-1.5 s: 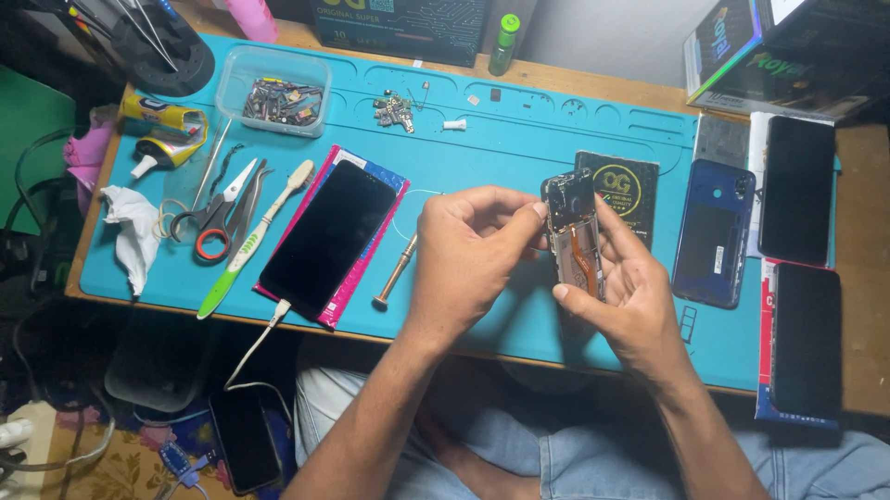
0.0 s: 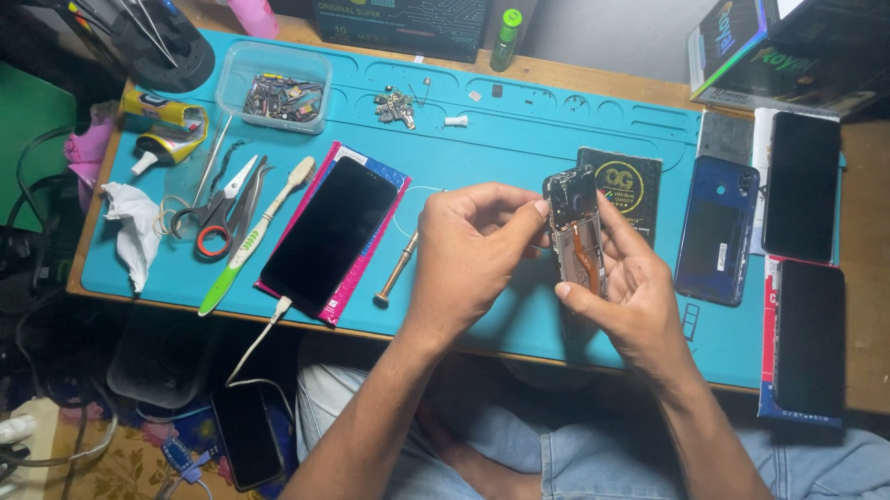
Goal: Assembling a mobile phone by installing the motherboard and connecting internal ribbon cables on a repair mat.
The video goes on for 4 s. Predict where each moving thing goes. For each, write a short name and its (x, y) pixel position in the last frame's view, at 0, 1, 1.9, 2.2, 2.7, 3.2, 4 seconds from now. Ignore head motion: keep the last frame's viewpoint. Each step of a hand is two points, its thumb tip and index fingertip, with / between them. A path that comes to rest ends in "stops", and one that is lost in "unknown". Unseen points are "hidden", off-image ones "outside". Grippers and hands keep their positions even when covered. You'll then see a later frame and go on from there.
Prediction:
opened phone with orange ribbon cable and silver interior: (576, 236) (595, 241) (696, 220) (638, 233) (631, 239) (625, 238) (661, 134)
flat black OG package: (620, 208) (620, 208) (620, 208) (620, 208) (620, 208) (618, 231) (644, 145)
left hand: (542, 208)/(549, 204) (518, 233)/(518, 222) (575, 304)/(568, 284) (559, 286)/(548, 282) (546, 284)/(540, 284) (539, 286)/(540, 285) (542, 288)/(545, 289)
right hand: (557, 290)/(592, 193) (574, 284)/(597, 188) (645, 249)/(697, 168) (601, 262)/(687, 216) (582, 259)/(678, 238) (561, 267)/(689, 216) (617, 164)/(719, 98)

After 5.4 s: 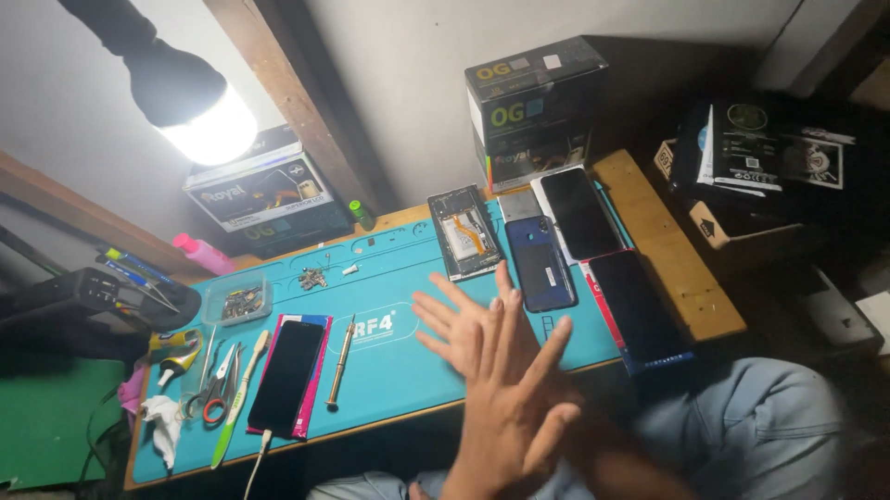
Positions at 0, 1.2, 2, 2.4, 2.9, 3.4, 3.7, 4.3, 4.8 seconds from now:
black smartphone: (637, 306) (637, 306) (631, 300) (628, 299) (632, 298) (509, 294) (455, 307) (481, 297) (472, 298)
left hand: (571, 408)/(563, 325) (439, 460)/(412, 369) (424, 336)/(414, 317) (425, 337)/(419, 323) (419, 338)/(415, 326) (396, 330)/(410, 314) (386, 329)/(399, 317) (397, 359)/(373, 326) (416, 370)/(420, 339)
right hand: (484, 269)/(417, 284) (412, 313)/(354, 326) (611, 306)/(652, 283) (604, 307)/(647, 275) (613, 295)/(631, 278) (492, 299)/(498, 279) (450, 288)/(442, 280) (485, 270)/(456, 258) (468, 272)/(442, 265)

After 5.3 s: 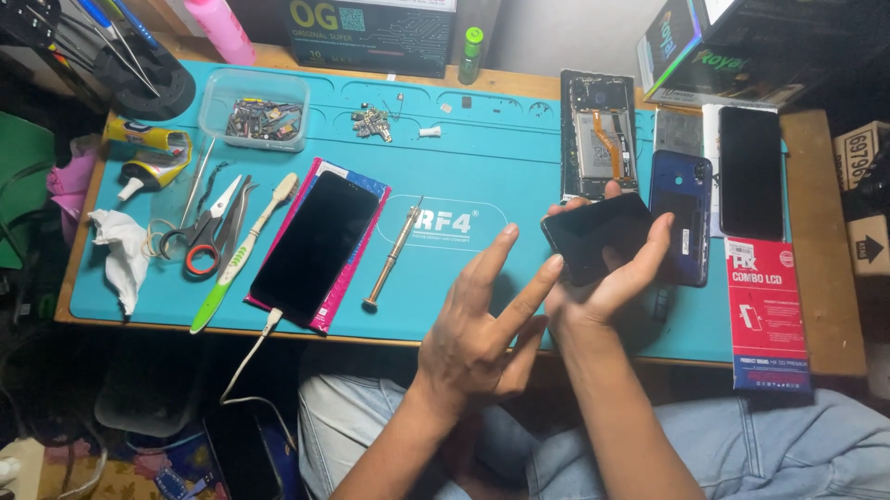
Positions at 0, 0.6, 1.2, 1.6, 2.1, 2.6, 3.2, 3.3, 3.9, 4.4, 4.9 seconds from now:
black smartphone: (601, 239) (596, 236) (597, 237) (600, 238) (600, 235) (592, 232) (585, 235) (587, 234) (710, 257) (847, 279) outside
left hand: (538, 312)/(556, 266) (534, 301)/(555, 259) (531, 300)/(546, 248) (534, 291)/(540, 237) (541, 306)/(570, 267) (538, 287)/(511, 223) (550, 292)/(519, 214) (543, 287)/(516, 211) (637, 296)/(609, 256) (718, 294)/(702, 298) (658, 353)/(653, 385)
right hand: (671, 217)/(612, 191) (664, 212)/(609, 191) (665, 215)/(601, 184) (668, 212)/(597, 180) (668, 214)/(605, 178) (674, 216)/(583, 169) (662, 214)/(597, 161) (664, 218)/(601, 164) (843, 267)/(732, 175) outside/(839, 186) outside

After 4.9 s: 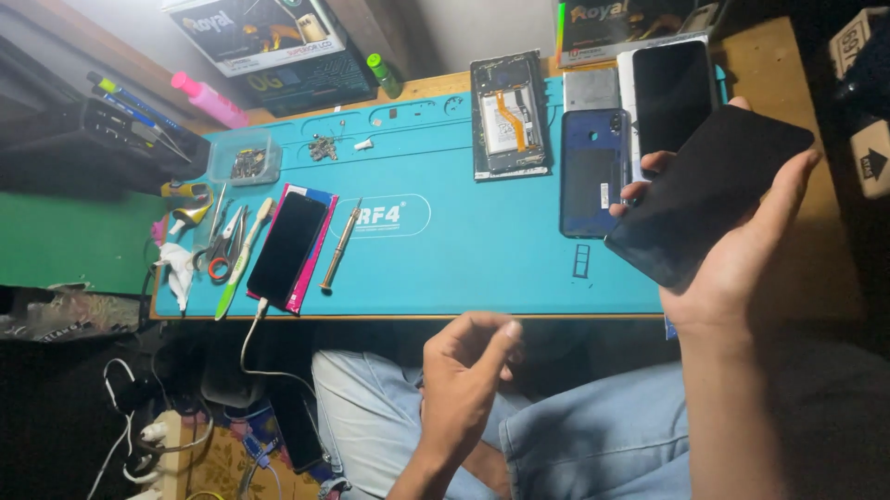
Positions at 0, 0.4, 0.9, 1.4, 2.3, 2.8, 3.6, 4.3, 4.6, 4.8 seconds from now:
black smartphone: (709, 197) (713, 198) hidden hidden (615, 274) (712, 285) (700, 273) (769, 259) (802, 125) (762, 98)
red and blue Combo LCD package: (674, 312) (674, 312) (674, 312) (674, 312) (674, 312) (674, 312) (668, 280) (735, 264) (770, 130) (734, 97)
left hand: (513, 319)/(514, 349) (517, 409)/(515, 413) (303, 470)/(306, 454) outside (387, 498)/(329, 464) (406, 331)/(399, 305) (427, 254)/(424, 241) stops
right hand: (813, 155)/(721, 111) (753, 178)/(685, 114) unknown

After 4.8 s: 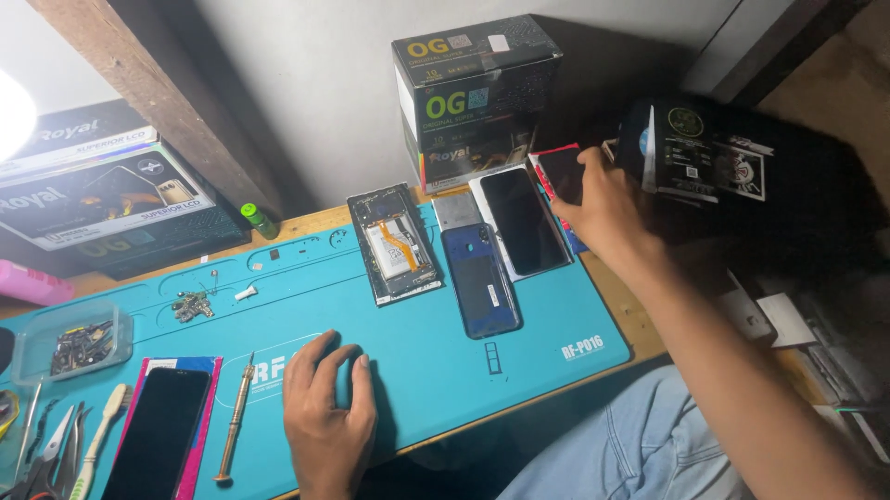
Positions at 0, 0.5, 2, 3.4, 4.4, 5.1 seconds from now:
backless phone with green motherboard and black battery: (523, 221) (523, 221) (522, 217) (564, 303) stops
flat white Royal package: (517, 224) (517, 224) (514, 222) (560, 310) stops
left hand: (358, 362)/(353, 351) (355, 361)/(351, 350) (344, 373)/(338, 361) (364, 367)/(364, 364) (345, 372)/(348, 369) (349, 369)/(351, 367)
right hand: (557, 206)/(582, 165) (545, 223)/(554, 209) (496, 247)/(534, 220) (565, 314)/(595, 285) (550, 305)/(584, 260) (560, 296)/(580, 254)

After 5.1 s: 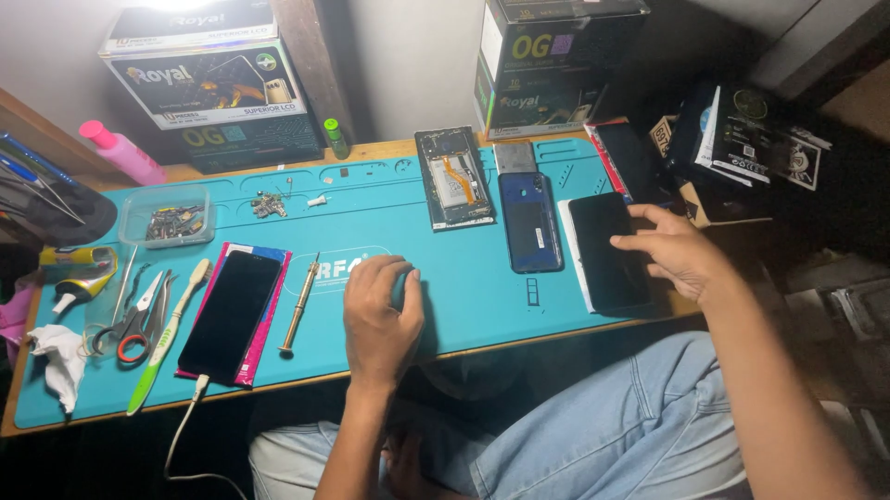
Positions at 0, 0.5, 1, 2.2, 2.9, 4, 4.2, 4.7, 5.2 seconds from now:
backless phone with green motherboard and black battery: (609, 251) (572, 267) (457, 263) (454, 268) (456, 269) (460, 291) stops
left hand: (413, 270)/(413, 270) (411, 269)/(411, 267) (396, 256)/(396, 245) (434, 269)/(432, 268) (459, 277)/(438, 260) (423, 267)/(410, 232) (425, 268)/(413, 233) (421, 259)/(416, 235) (415, 256)/(415, 245)
right hand: (610, 237)/(632, 207) (566, 228)/(536, 241) (479, 208)/(413, 219) (461, 247)/(444, 218) (456, 255)/(445, 218) (465, 279)/(451, 244) (464, 282)/(450, 245) (462, 285)/(446, 248) (456, 288)/(440, 252)

